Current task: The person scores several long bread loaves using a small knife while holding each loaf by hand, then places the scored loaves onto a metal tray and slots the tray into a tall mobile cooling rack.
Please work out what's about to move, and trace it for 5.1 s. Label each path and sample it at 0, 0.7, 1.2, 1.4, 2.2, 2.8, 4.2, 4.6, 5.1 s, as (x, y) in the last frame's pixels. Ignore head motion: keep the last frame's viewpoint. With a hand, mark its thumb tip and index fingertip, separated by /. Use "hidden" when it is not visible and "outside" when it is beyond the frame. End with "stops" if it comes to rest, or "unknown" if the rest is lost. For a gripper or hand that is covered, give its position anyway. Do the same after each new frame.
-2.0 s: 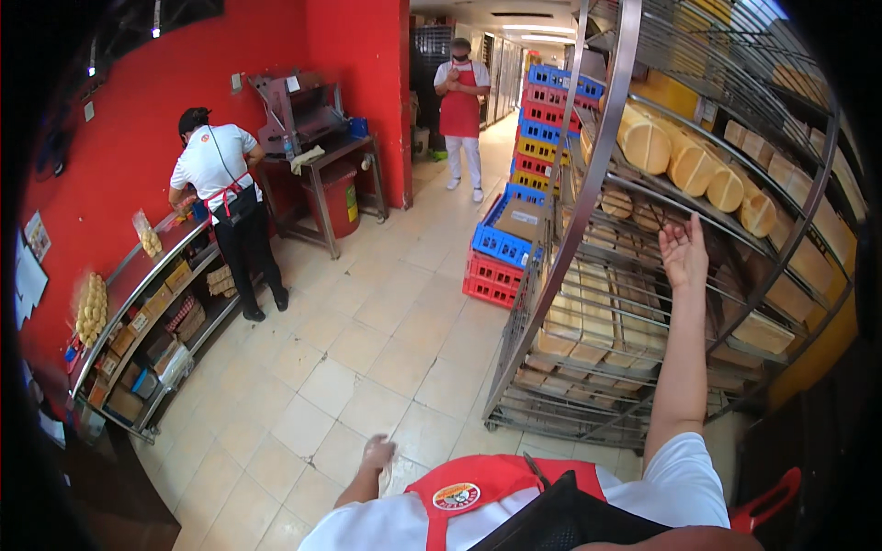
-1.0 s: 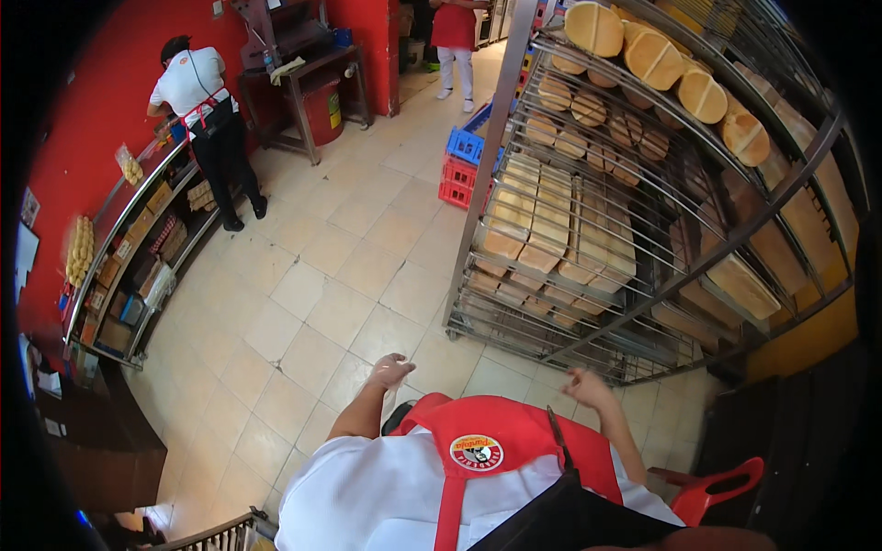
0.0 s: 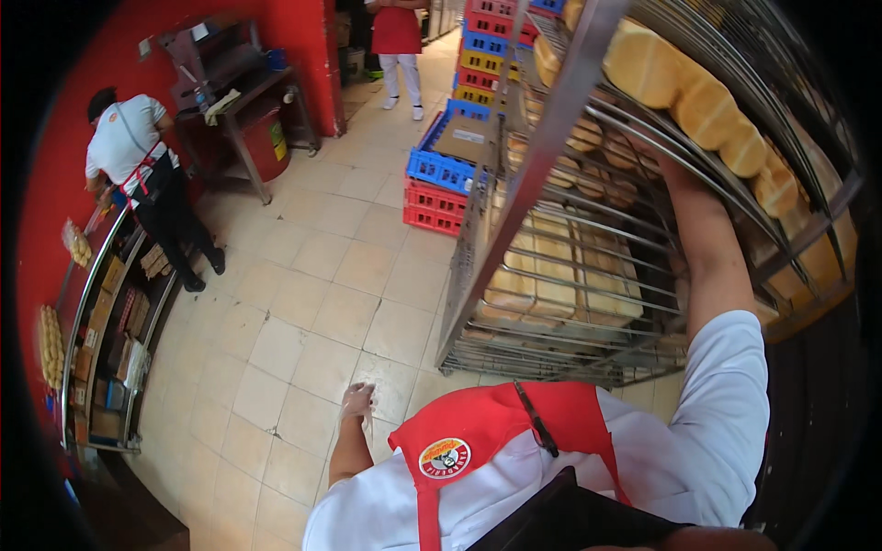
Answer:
metal baking tray: hidden hidden (640, 180) (653, 211) (675, 257) (665, 226) (661, 208) (661, 204) (670, 223)
ridged cylindrical bread loaf: (582, 135) (586, 134) (588, 133) (606, 166) (612, 208) (604, 161) (607, 151) (606, 146) (613, 161)
ridged cylindrical bread loaf: (619, 153) (635, 156) (646, 158) (667, 196) (685, 245) (665, 194) (665, 184) (659, 178) (671, 193)
ridged cylindrical bread loaf: hidden hidden (677, 163) (685, 180) (710, 222) (710, 210) (710, 202) (707, 195) (715, 211)
ridged cylindrical bread loaf: hidden hidden (711, 194) (718, 211) (744, 256) (739, 240) (738, 234) (735, 227) (743, 241)
left hand: (370, 388)/(365, 388) (351, 417)/(352, 419) (370, 457)/(366, 458) (366, 487)/(362, 488) (331, 492)/(328, 490) (306, 464)/(301, 459) (306, 454)/(304, 452) (203, 348)/(190, 343) (278, 218)/(277, 226)
right hand: (612, 121)/(620, 107) (600, 122)/(612, 107) (638, 193)/(650, 197) (639, 222)/(662, 227) (685, 297)/(678, 292) (673, 229)/(666, 229) (673, 223)/(665, 209) (670, 215)/(662, 202) (677, 229)/(666, 217)

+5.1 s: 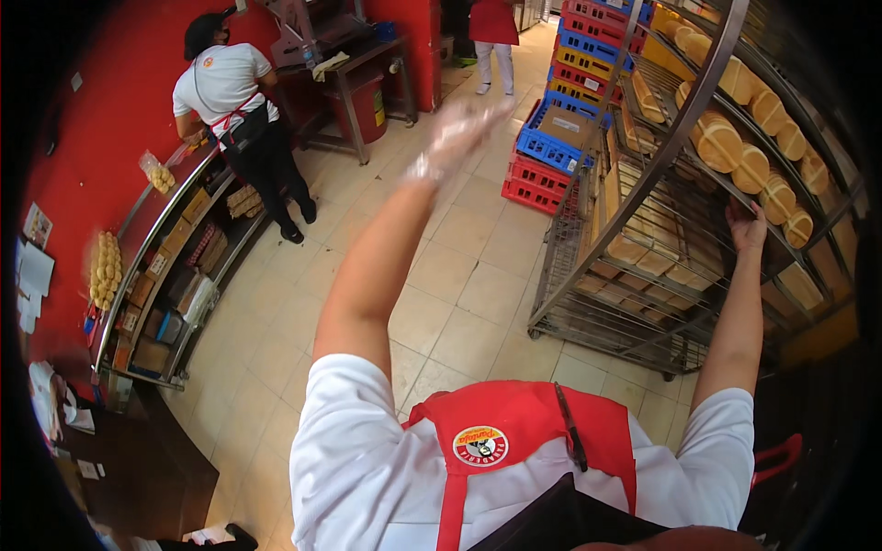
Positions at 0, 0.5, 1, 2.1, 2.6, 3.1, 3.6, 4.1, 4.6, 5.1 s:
metal baking tray: (746, 197) (745, 192) (744, 196) (751, 208) (750, 352) (743, 479) outside outside stops
ridged cylindrical bread loaf: (714, 138) (708, 133) (712, 139) (716, 159) (729, 304) (747, 433) (702, 535) outside stops
ridged cylindrical bread loaf: (748, 165) (745, 161) (746, 164) (754, 185) (782, 327) (763, 465) outside outside stops
ridged cylindrical bread loaf: (776, 197) (774, 191) (774, 196) (782, 216) (814, 356) (769, 499) outside outside stops
ridged cylindrical bread loaf: (797, 226) (795, 220) (796, 224) (803, 247) (834, 377) (772, 523) outside outside stops
left hand: (506, 118)/(486, 131) (422, 349)/(436, 354) (366, 371)/(374, 379) (393, 355)/(402, 367) (503, 285)/(518, 305) (621, 328)/(611, 331) (639, 364)/(632, 361) (696, 419)/(692, 416) (690, 539)/(707, 541) outside
right hand: (751, 201)/(743, 193) (751, 200)/(742, 191) (750, 200)/(741, 192) (759, 235)/(758, 222) (755, 442)/(765, 415) (715, 522)/(725, 512) outside outside outside outside

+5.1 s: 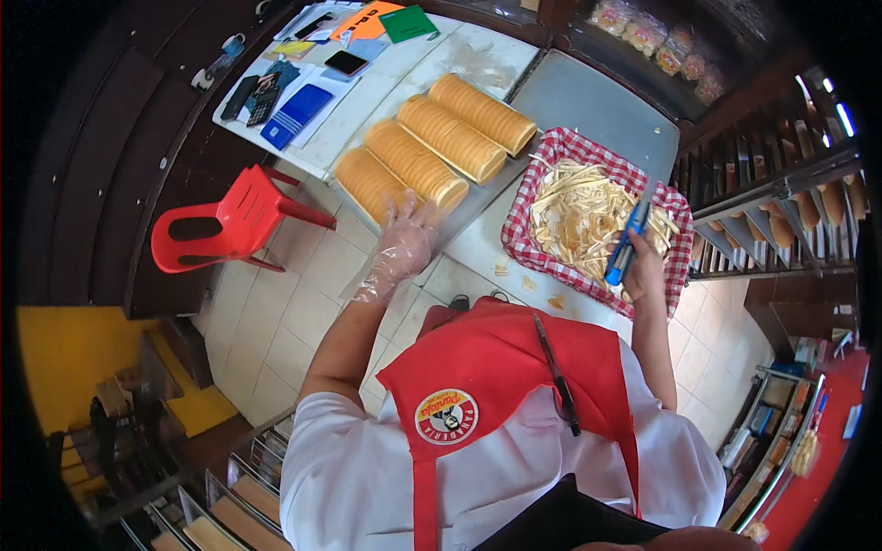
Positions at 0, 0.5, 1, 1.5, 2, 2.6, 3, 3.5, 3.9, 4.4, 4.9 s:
blue-handled knife: (631, 234) (472, 246) (458, 253) (454, 254) (463, 246) (453, 257) (457, 256) (486, 226) (482, 237) (486, 251) (468, 250)
left hand: (435, 237)/(432, 203) (435, 238)/(390, 193) (438, 237)/(384, 195) (437, 238)/(381, 196) (441, 231)/(392, 190) (443, 233)/(393, 190) (440, 231)/(392, 190) (454, 200)/(416, 156) (458, 198)/(414, 155) (457, 206)/(440, 167) (349, 153)/(343, 153)
right hand: (631, 229)/(629, 225) (474, 253)/(472, 238) (459, 245)/(466, 261) (453, 242)/(460, 263) (462, 224)/(468, 238) (448, 233)/(452, 254) (452, 233)/(454, 249) (471, 189)/(481, 206) (467, 196)/(475, 216) (494, 203)/(484, 217) (487, 213)/(473, 224)

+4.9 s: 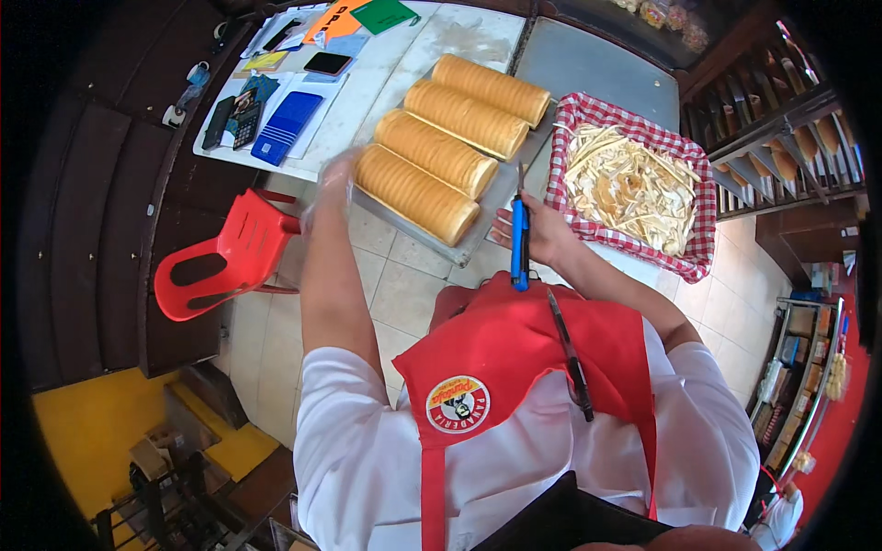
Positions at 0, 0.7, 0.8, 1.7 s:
ridged cylindrical bread loaf: (416, 194) (431, 215) (433, 213) (552, 192)
blue-handled knife: (520, 231) (508, 237) (505, 238) (642, 198)
left hand: (365, 148)/(356, 149) (389, 159)/(392, 154) (380, 160)/(382, 156) (516, 163)/(557, 175)
right hand: (528, 192)/(515, 205) (521, 195)/(504, 207) (517, 199)/(501, 207) (675, 173)/(645, 162)

